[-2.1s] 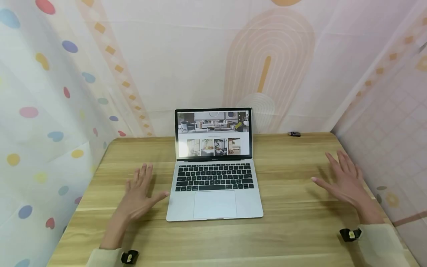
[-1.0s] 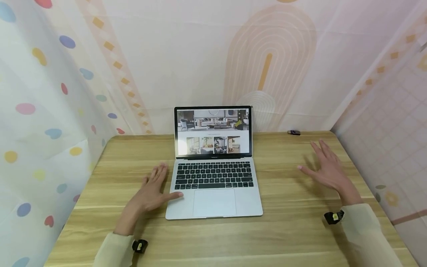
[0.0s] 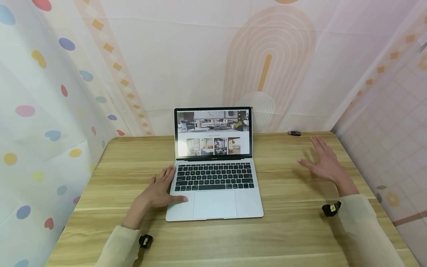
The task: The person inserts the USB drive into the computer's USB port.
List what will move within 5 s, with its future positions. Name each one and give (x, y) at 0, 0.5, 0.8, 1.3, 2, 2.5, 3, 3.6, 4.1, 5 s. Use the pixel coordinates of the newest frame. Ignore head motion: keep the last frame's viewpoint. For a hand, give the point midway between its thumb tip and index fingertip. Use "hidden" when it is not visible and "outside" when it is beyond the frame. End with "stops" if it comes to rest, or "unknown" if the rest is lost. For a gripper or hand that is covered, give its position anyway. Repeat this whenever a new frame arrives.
small black USB drive: (294, 133) (294, 133) (294, 133) (294, 133) (294, 133) (294, 133) (293, 133) (294, 138) (294, 139) (294, 142)
right hand: (294, 147) (288, 144) (285, 142) (284, 140) (285, 138) (282, 136) (281, 135) (282, 138) (282, 140) (281, 142)

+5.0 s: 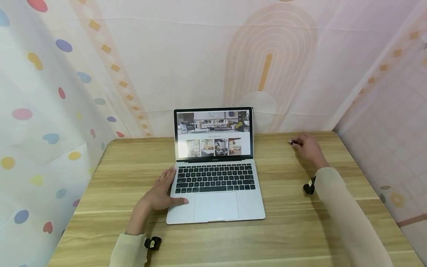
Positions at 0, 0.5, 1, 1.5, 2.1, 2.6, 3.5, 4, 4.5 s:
small black USB drive: (296, 142) (295, 144) (294, 146) (293, 148) (292, 150) (290, 152) (286, 154) (284, 156) (281, 158)
right hand: (282, 143) (282, 144) (280, 145) (279, 148) (280, 149) (278, 151) (274, 154) (272, 156) (269, 158)

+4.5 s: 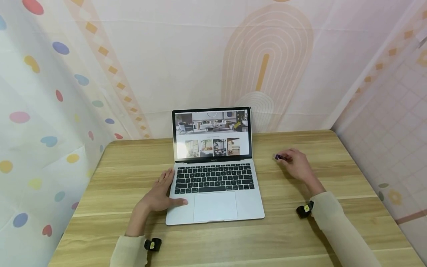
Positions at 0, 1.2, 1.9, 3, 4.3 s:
small black USB drive: (280, 157) (272, 161) (267, 165) (263, 168) hidden
right hand: (268, 157) (260, 162) (255, 165) (250, 168) unknown

